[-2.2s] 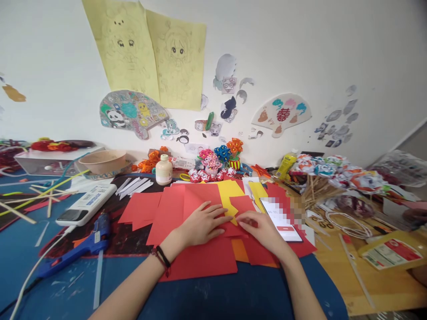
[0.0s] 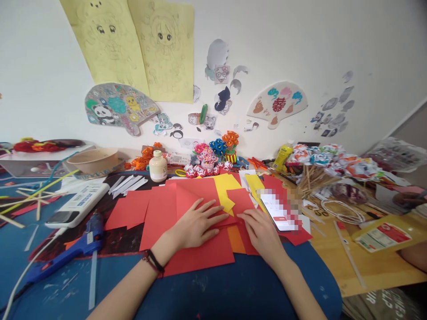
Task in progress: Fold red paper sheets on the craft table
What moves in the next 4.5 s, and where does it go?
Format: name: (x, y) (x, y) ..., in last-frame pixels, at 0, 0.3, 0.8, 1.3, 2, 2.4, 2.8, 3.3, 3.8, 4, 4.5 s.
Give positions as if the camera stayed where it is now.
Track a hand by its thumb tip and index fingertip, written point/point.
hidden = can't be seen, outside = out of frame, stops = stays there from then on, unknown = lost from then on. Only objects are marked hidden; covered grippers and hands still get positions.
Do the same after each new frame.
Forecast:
left hand: (219, 232)/(229, 216) (218, 232)/(228, 214) (215, 230)/(227, 215) (215, 231)/(227, 217) (214, 230)/(226, 217) (207, 230)/(220, 217) (196, 223)/(208, 208) stops
right hand: (245, 223)/(234, 217) (227, 245)/(220, 223) (227, 246)/(220, 224) stops

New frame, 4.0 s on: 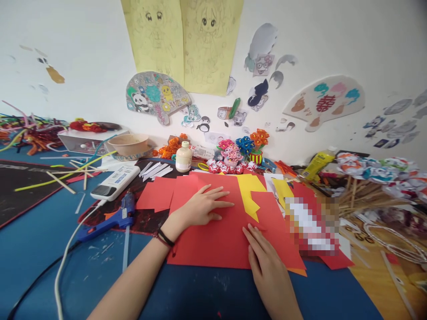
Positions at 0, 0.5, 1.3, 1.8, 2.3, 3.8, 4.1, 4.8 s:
left hand: (220, 217)/(235, 205) (220, 217)/(234, 205) (244, 228)/(253, 215) (245, 231)/(254, 217) (239, 227)/(254, 218) unknown
right hand: (250, 248)/(244, 228) (250, 248)/(244, 228) (251, 250)/(243, 230) (252, 249)/(244, 229) (253, 250)/(245, 229) (265, 251)/(254, 224) (282, 250)/(274, 226) (275, 251)/(261, 226)

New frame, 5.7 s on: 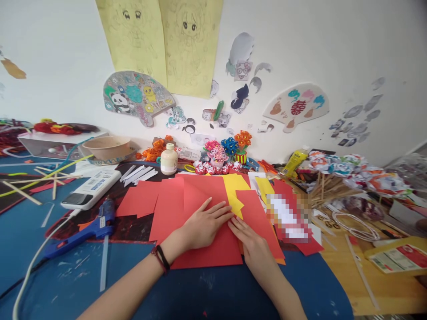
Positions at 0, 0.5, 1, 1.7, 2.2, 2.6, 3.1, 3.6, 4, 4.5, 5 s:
left hand: (219, 227)/(236, 214) (219, 232)/(241, 220) (220, 233)/(242, 221) (222, 228)/(235, 213) (212, 207)/(214, 196) (198, 194)/(201, 185) (193, 187)/(191, 177) (191, 186)/(188, 176) stops
right hand: (248, 240)/(229, 221) (252, 238)/(241, 220) (249, 239)/(238, 219) (250, 238)/(239, 218) (251, 239)/(238, 219) (250, 239)/(238, 218) (249, 239)/(238, 220) (203, 206)/(198, 192) (212, 210)/(201, 197) (252, 239)/(235, 222) (263, 243)/(252, 228)

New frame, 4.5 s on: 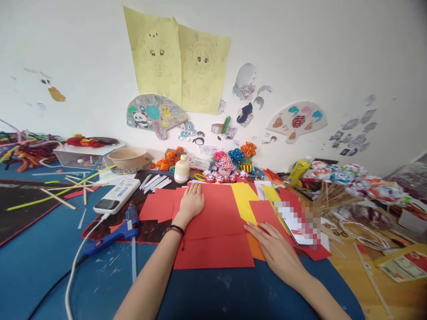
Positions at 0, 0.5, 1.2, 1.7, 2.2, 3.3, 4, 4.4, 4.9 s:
folded red paper sheet: (215, 212) (215, 212) (208, 209) (208, 211) (212, 203) (214, 201) (239, 172) (246, 191) (215, 217)
left hand: (203, 194)/(200, 185) (202, 194)/(198, 185) (189, 191)/(192, 191) (190, 194)/(194, 194) (190, 197)/(194, 197) (192, 196)/(196, 193) (210, 186)/(207, 173) (213, 187)/(216, 184) (193, 213)/(204, 215)
right hand: (263, 242)/(247, 227) (273, 246)/(263, 233) (206, 242)/(200, 213) (210, 234)/(206, 222) (228, 215)/(218, 203) (229, 205)/(230, 194) (251, 184)/(250, 182) (248, 186)/(246, 181) (246, 220)/(238, 202)

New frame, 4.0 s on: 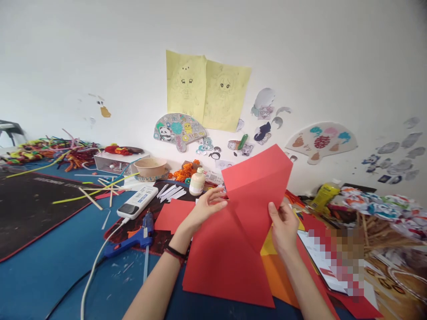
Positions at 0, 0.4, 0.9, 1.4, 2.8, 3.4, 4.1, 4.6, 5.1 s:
folded red paper sheet: (258, 191) (267, 212) (231, 237) (232, 235) (230, 227) stops
left hand: (228, 202)/(224, 188) (233, 203)/(235, 201) (208, 228)/(218, 233) (198, 230)/(217, 220) (213, 222)/(206, 230) (235, 244)/(244, 234) (242, 253)/(250, 236) stops
right hand: (272, 205)/(271, 203) (268, 207)/(266, 201) (265, 246)/(255, 223) (274, 269)/(246, 240) (255, 228)/(254, 234) (253, 225)/(252, 229) (255, 220)/(252, 216) (261, 242)/(255, 222) (259, 243)/(253, 225)

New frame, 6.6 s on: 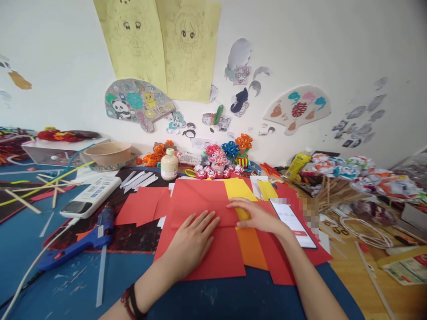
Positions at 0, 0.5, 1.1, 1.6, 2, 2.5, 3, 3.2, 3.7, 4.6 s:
left hand: (213, 236)/(222, 219) (213, 236)/(221, 219) (212, 237)/(222, 218) (213, 238)/(222, 219) (214, 238)/(222, 219) (214, 238)/(222, 219) (210, 239)/(223, 223) (211, 238)/(223, 222) (212, 238)/(222, 222) (211, 242)/(226, 233)
right hand: (235, 225)/(228, 208) (235, 225)/(228, 203) (230, 217)/(226, 202) (224, 226)/(219, 205) (224, 226)/(218, 206) unknown

